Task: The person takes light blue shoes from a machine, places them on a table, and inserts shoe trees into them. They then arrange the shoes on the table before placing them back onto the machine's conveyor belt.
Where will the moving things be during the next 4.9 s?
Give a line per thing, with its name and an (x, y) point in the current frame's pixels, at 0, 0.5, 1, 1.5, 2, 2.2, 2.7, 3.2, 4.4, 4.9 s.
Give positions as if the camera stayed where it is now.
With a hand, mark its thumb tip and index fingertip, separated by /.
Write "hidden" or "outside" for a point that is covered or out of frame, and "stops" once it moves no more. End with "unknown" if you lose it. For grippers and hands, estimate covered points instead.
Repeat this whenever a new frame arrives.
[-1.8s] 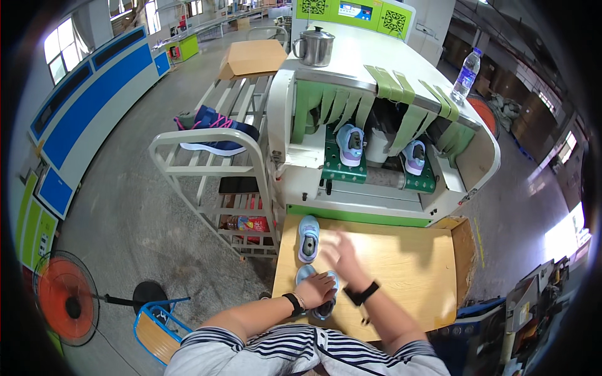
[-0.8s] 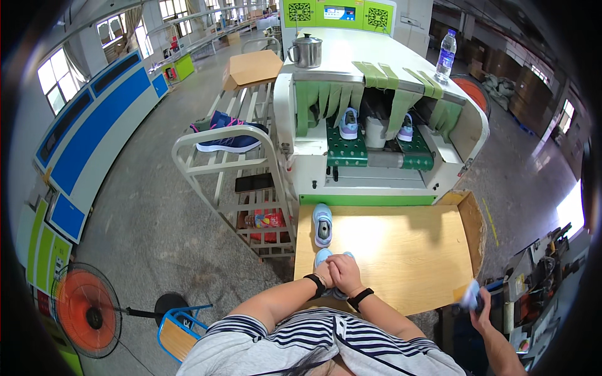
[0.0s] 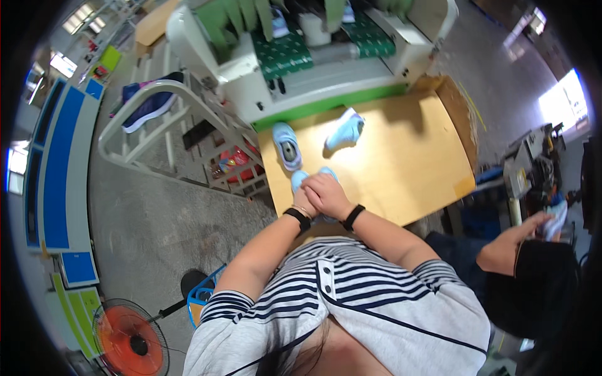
light blue shoe: (344, 130) (346, 134) (362, 184) (350, 201) (349, 194) (349, 194) (349, 194) (349, 194) (360, 168) (344, 18)
light blue shoe: (555, 219) (555, 219) (555, 219) (555, 219) (555, 219) (555, 219) (555, 219) (326, 129) (266, 34) (266, 32)
left hand: (327, 200)/(322, 185) (337, 190)/(332, 189) (335, 188)/(331, 185) (334, 188)/(332, 185) (330, 188)/(330, 184) (331, 186)/(330, 180) (330, 192)/(327, 191) (334, 187)/(330, 183) (284, 48)/(258, 44) (342, 209)/(342, 192)
right hand: (307, 191)/(306, 186) (347, 146)/(339, 128) (362, 173)/(364, 163) (334, 195)/(338, 178) (327, 195)/(331, 184) (327, 192)/(330, 183) (328, 198)/(331, 186) (332, 163)/(333, 147) (371, 177)/(380, 158) (339, 52)/(349, 26)

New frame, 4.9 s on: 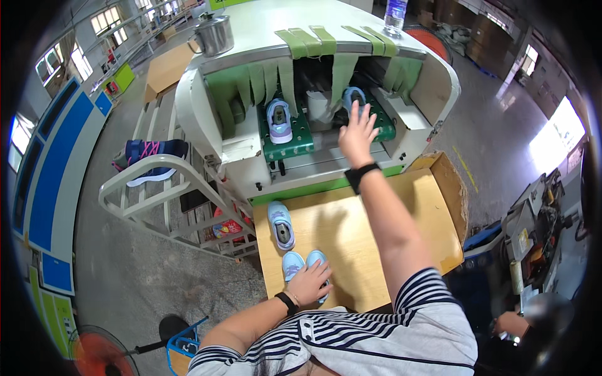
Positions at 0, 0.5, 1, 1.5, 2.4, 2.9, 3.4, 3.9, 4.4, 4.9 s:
light blue shoe: (318, 269) (318, 269) (318, 269) (318, 269) (318, 271) (369, 104) (355, 110) stops
light blue shoe: hidden (393, 232) (393, 232) (321, 210) (286, 132) (282, 123) stops
light blue shoe: hidden hidden hidden (368, 253) (368, 253) (368, 253) (368, 253) (368, 253) (362, 211) (366, 215)
left hand: (330, 288)/(331, 272) (319, 282)/(325, 267) (324, 279)/(327, 262) (329, 282)/(330, 272) (301, 136)/(271, 130) (338, 199)/(321, 169) (313, 281)/(312, 270) (308, 277)/(309, 266) (311, 278)/(312, 272) (313, 277)/(313, 270)
right hand: (341, 133)/(354, 106) (286, 285)/(284, 275) (286, 277)/(284, 266) (328, 227)/(339, 205) (324, 281)/(327, 256) (379, 115)/(386, 98) (294, 272)/(287, 260) (284, 279)/(280, 270) (347, 218)/(354, 204) (361, 214)/(383, 209)

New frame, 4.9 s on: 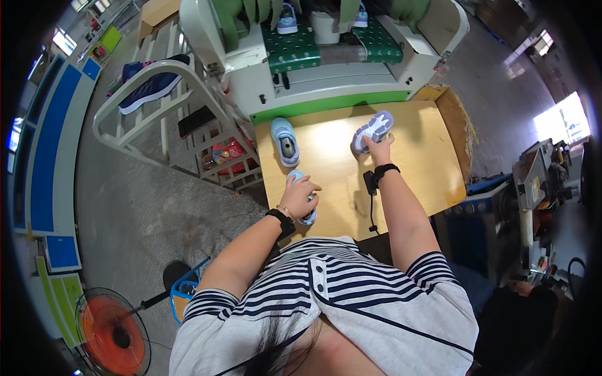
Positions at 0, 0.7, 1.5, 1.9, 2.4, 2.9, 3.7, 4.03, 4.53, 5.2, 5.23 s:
light blue shoe: (302, 196) (302, 196) (380, 12) (374, 18) (374, 18) (374, 18) hidden hidden hidden hidden hidden
light blue shoe: (373, 132) (298, 132) (294, 20) (294, 20) (294, 20) (294, 20) (294, 20) (294, 20) hidden hidden hidden
light blue shoe: hidden hidden hidden hidden (571, 217) (571, 217) (571, 217) (571, 217) (571, 217) (378, 146) (379, 147)
left hand: (318, 197)/(318, 189) (300, 137)/(289, 118) (323, 94)/(308, 69) (321, 147)/(317, 136) (346, 182)/(336, 167) (324, 178)/(316, 176) (341, 182)/(333, 169) (343, 183)/(333, 170) (344, 190)/(334, 177) (294, 176)/(289, 166) (290, 177)/(286, 167)
right hand: (366, 135)/(388, 133) (301, 190)/(319, 153) (376, 35)/(391, 20) (321, 74)/(333, 52) (307, 130)/(307, 121) (305, 154)/(302, 150) (321, 131)/(317, 131) (318, 135)/(318, 136) (339, 131)/(331, 135) (373, 143)/(377, 122) (374, 144)/(377, 123)

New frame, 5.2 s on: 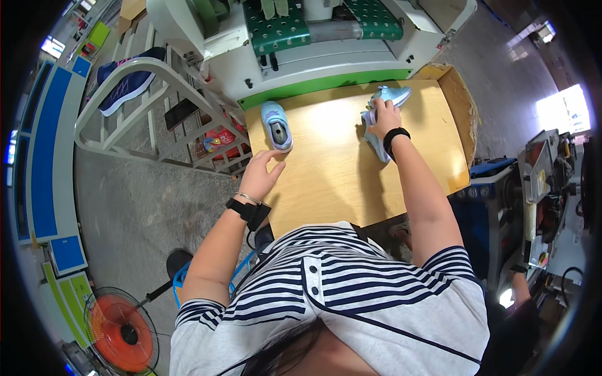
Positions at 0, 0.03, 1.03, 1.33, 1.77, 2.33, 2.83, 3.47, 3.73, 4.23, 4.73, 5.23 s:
light blue shoe: (277, 126) (277, 126) (277, 126) (277, 126) (277, 126) (277, 126) (277, 126) (277, 125) (279, 124) (284, 174) (284, 162) (283, 161)
light blue shoe: (392, 97) (392, 97) (395, 94) (425, 115) (345, 127) (270, 7) outside outside outside outside outside hidden
light blue shoe: (375, 136) (377, 138) (321, 116) (321, 116) (321, 116) (331, 105) outside outside stops
light blue shoe: hidden hidden hidden hidden hidden (485, 202) (485, 202) (401, 117) (384, 106) (324, 167) (330, 166) (329, 164)
left hand: (287, 165)/(282, 153) (284, 165)/(279, 154) (289, 145)/(281, 118) (294, 142)/(287, 115) (346, 153)/(319, 110) (290, 20)/(256, 5) (297, 123)/(269, 98) (286, 139)/(265, 117) (284, 140)/(269, 116) (296, 197)/(277, 168) (308, 177)/(306, 153) (307, 177)/(304, 153)
right hand: (373, 126)/(376, 103) (373, 126)/(376, 105) (372, 103)/(407, 87) (401, 117)/(429, 109) (341, 164)/(358, 131) (337, 122)/(356, 98) (370, 31)/(383, 5) (385, 116)/(407, 119) (352, 122)/(361, 109) (300, 182)/(302, 156) (299, 169)/(300, 156) (300, 170)/(299, 157)

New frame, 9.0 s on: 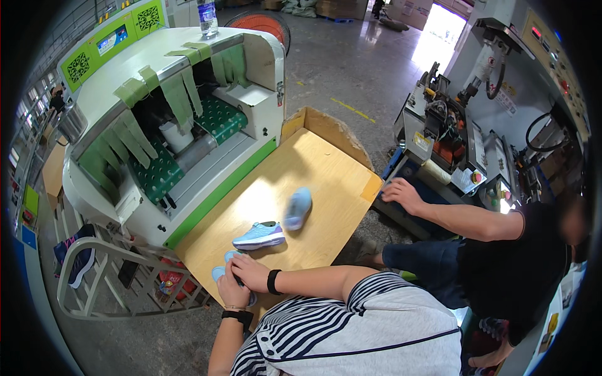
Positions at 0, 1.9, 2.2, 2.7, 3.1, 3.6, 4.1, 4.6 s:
light blue shoe: (233, 259) (247, 267) (246, 267) (244, 268) (246, 274) (243, 269) stops
light blue shoe: (298, 209) (255, 190) (282, 195) (280, 245) stops
right hand: (238, 277)/(231, 266) (253, 216)/(250, 191) (274, 199)/(287, 180) (285, 254)/(284, 230) (279, 263)/(279, 241) (255, 279)/(252, 264) stops

